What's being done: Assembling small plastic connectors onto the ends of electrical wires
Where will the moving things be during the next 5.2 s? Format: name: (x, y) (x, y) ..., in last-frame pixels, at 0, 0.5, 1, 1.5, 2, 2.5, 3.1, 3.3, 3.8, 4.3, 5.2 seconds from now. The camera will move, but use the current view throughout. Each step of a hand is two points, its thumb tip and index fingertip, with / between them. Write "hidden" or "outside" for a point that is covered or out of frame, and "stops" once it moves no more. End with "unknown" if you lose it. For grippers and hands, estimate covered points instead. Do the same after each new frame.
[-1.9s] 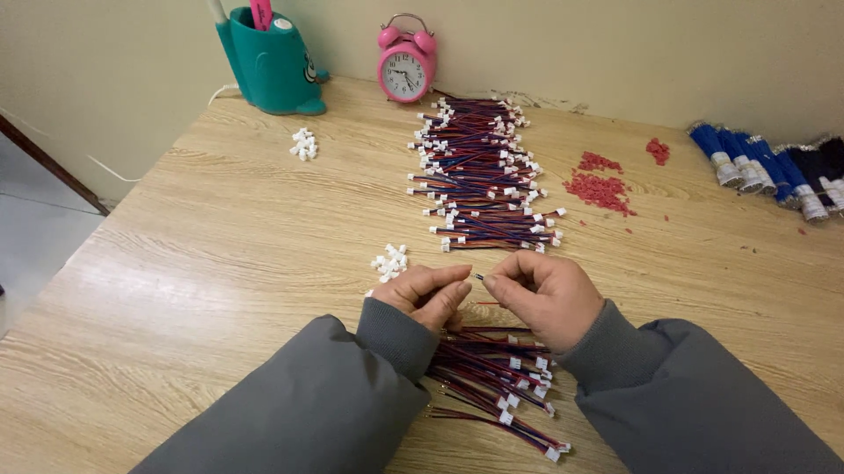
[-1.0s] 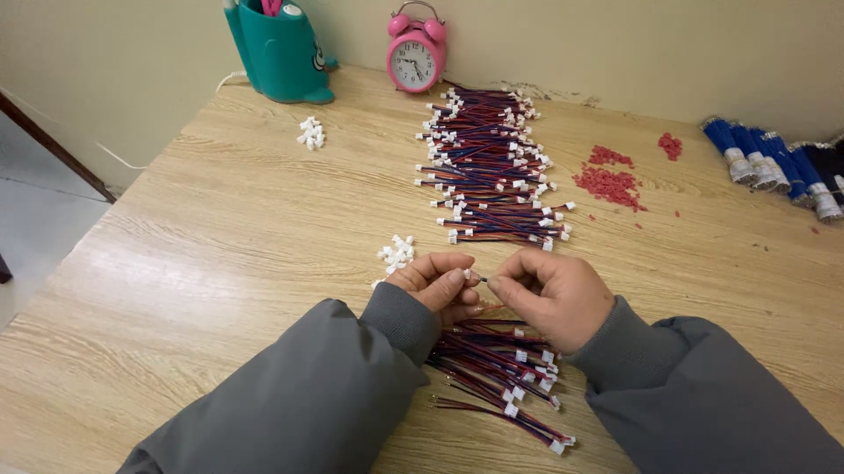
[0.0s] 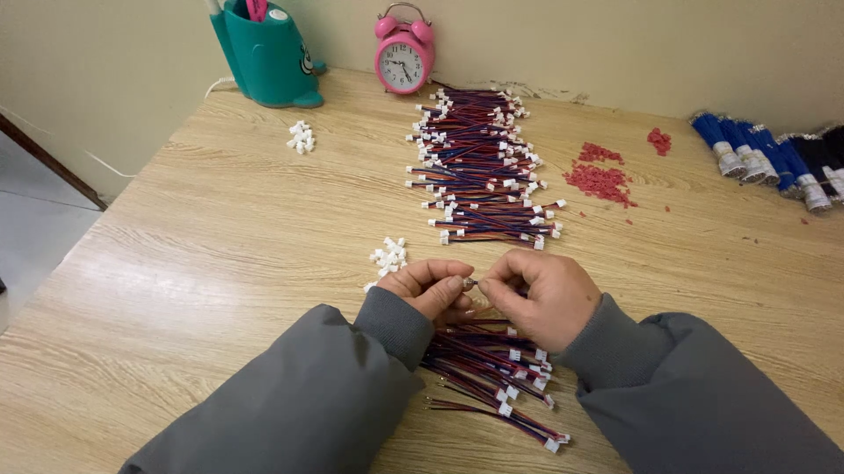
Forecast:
red, blue and orange wire harness: (496, 286) (495, 288) (499, 285) (500, 283) (497, 281) (497, 279) (500, 280) (501, 283) (464, 252) stops
red, blue and orange wire harness: hidden hidden hidden hidden hidden hidden hidden hidden (495, 323) (501, 309) (488, 292)
left hand: (457, 278)/(466, 273) (461, 282)/(468, 278) (461, 280)/(467, 276) (454, 272)/(458, 268) (449, 274)/(458, 269) (451, 274)/(459, 269) (453, 276)/(462, 271) (462, 279)/(467, 275) (441, 265)/(437, 238) (450, 280)/(456, 254) (495, 289)/(493, 262)
right hand: (489, 284)/(491, 292) (481, 284)/(483, 291) (479, 283)/(479, 291) (470, 286)/(469, 285) (470, 287)/(468, 288) (479, 284)/(489, 288) (476, 284)/(484, 291) (476, 285)/(481, 290) (541, 314)/(543, 306) (552, 314)/(554, 310) (526, 284)/(504, 272)

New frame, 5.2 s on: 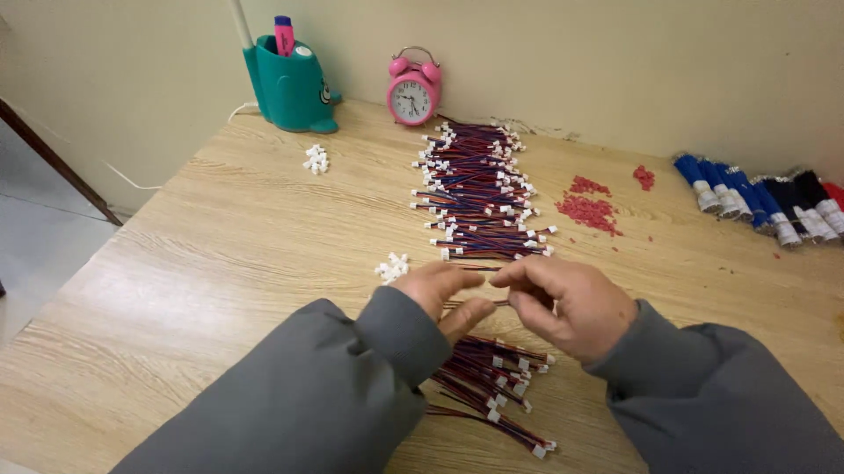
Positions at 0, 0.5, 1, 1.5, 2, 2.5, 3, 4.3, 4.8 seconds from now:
red, blue and orange wire harness: (483, 303) (490, 290) (470, 290) (477, 285) (475, 280) (464, 291) stops
left hand: (490, 301)/(488, 277) (449, 288)/(453, 290) (450, 293)/(455, 293) (450, 285)/(452, 283) (449, 278)/(449, 284) (436, 286)/(439, 284) (377, 294)/(378, 283) (394, 266)/(398, 261) (414, 265)/(413, 252)
right hand: (518, 296)/(498, 285) (537, 282)/(516, 258) (464, 291)/(462, 294) (473, 277)/(472, 289) (472, 276)/(467, 272) (460, 285)/(457, 288) (466, 286)/(466, 289) (464, 294)/(464, 296) (465, 292)/(463, 297)

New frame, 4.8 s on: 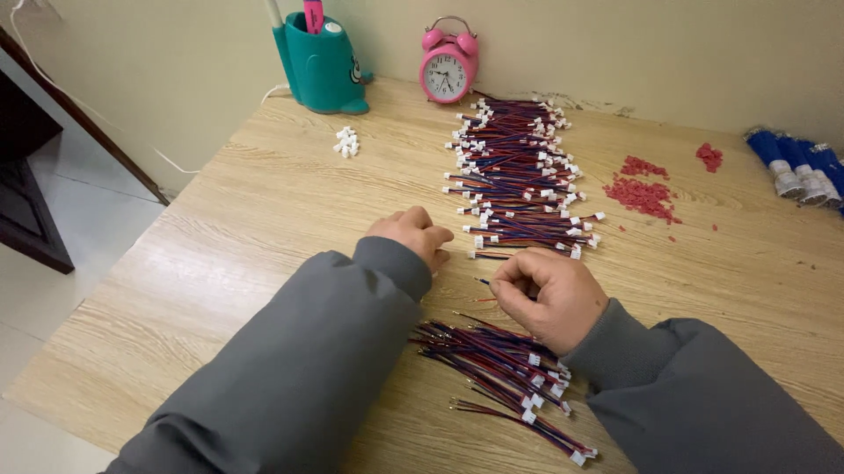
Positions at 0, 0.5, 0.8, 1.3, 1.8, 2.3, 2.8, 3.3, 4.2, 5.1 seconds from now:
left hand: (446, 252)/(445, 239) (453, 258)/(451, 254) (461, 273)/(464, 255) (465, 276)/(471, 266) (481, 285)/(482, 282) (478, 283)/(480, 281) (465, 276)/(473, 268) (463, 272)/(467, 264) (465, 274)/(469, 266) (469, 282)/(472, 274)

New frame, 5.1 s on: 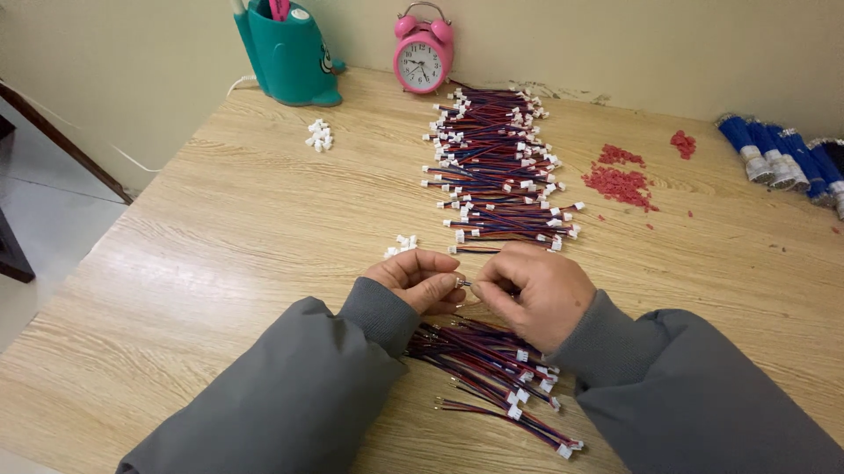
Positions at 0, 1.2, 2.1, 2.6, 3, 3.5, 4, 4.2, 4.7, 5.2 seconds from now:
red, blue and orange wire harness: (491, 287) (492, 287) (486, 274) (491, 273) (492, 275) (491, 279) (497, 269) (502, 254) stops
small white plastic connector: (460, 282) (466, 284) (449, 268) (453, 272) (454, 272) (459, 275) (466, 263) (455, 253) stops
red, blue and orange wire harness: hidden hidden hidden hidden hidden hidden hidden (522, 338) (518, 338) (549, 281)
left hand: (452, 278)/(454, 269) (459, 282)/(461, 276) (442, 266)/(451, 263) (446, 271)/(453, 265) (448, 273)/(454, 267) (450, 273)/(459, 270) (457, 264)/(459, 258) (441, 246)/(441, 231) (458, 268)/(465, 247) (448, 256)/(459, 232)
right hand: (479, 282)/(485, 291) (477, 285)/(480, 289) (466, 290)/(468, 294) (477, 277)/(482, 278) (477, 276)/(482, 278) (467, 277)/(479, 281) (485, 269)/(492, 264) (528, 292)/(526, 294) (566, 367)/(575, 349) (599, 320)/(599, 301)

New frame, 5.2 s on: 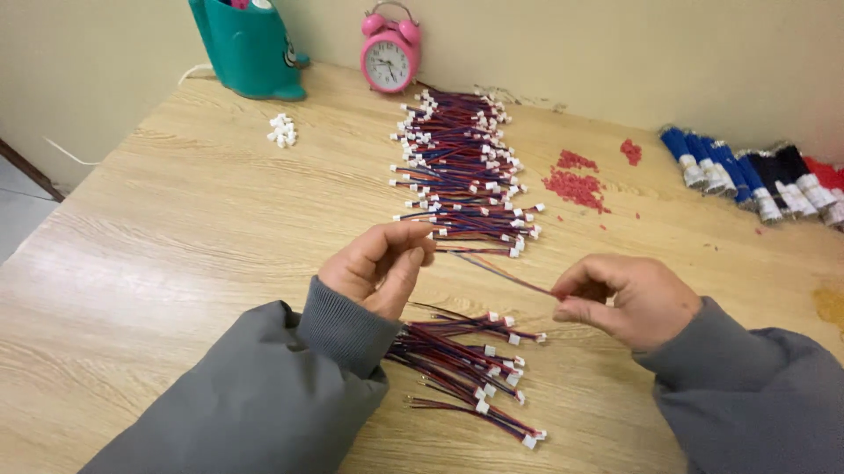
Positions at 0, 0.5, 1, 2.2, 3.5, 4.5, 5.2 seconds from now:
red, blue and orange wire harness: (512, 278) (475, 291) (472, 293) (457, 290) (458, 278) (457, 288) (460, 287)
left hand: (416, 252)/(428, 229) (474, 299)/(469, 266) (444, 300)/(450, 299) (434, 289)/(437, 292) (431, 272)/(436, 270) (386, 277)/(380, 271) (420, 274)/(420, 265)
right hand: (558, 314)/(558, 296) (492, 308)/(489, 275) (506, 302)/(507, 271) (453, 289)/(459, 292) (460, 279)/(455, 280) (456, 282)/(456, 288) (460, 282)/(458, 288)

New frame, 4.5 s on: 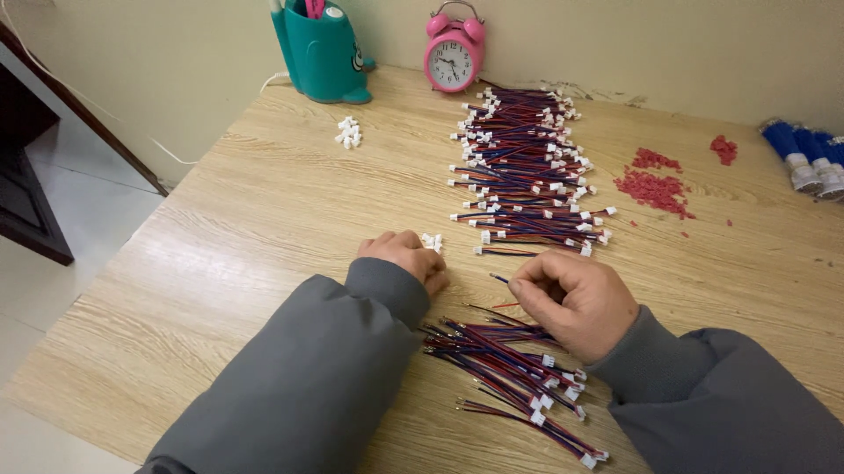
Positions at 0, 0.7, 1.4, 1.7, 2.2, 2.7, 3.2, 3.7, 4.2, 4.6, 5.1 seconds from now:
red, blue and orange wire harness: (517, 291) (520, 290) (522, 289) (521, 290) (522, 291) (523, 294) (523, 296) (535, 301) (527, 295) stops
left hand: (443, 275)/(438, 269) (478, 275)/(478, 265) (482, 276)/(487, 267) (483, 278)/(484, 265) (480, 282)/(488, 274) (480, 284)/(487, 277) (484, 285)/(490, 278) (488, 290)/(495, 284) (489, 287)/(496, 279) stops

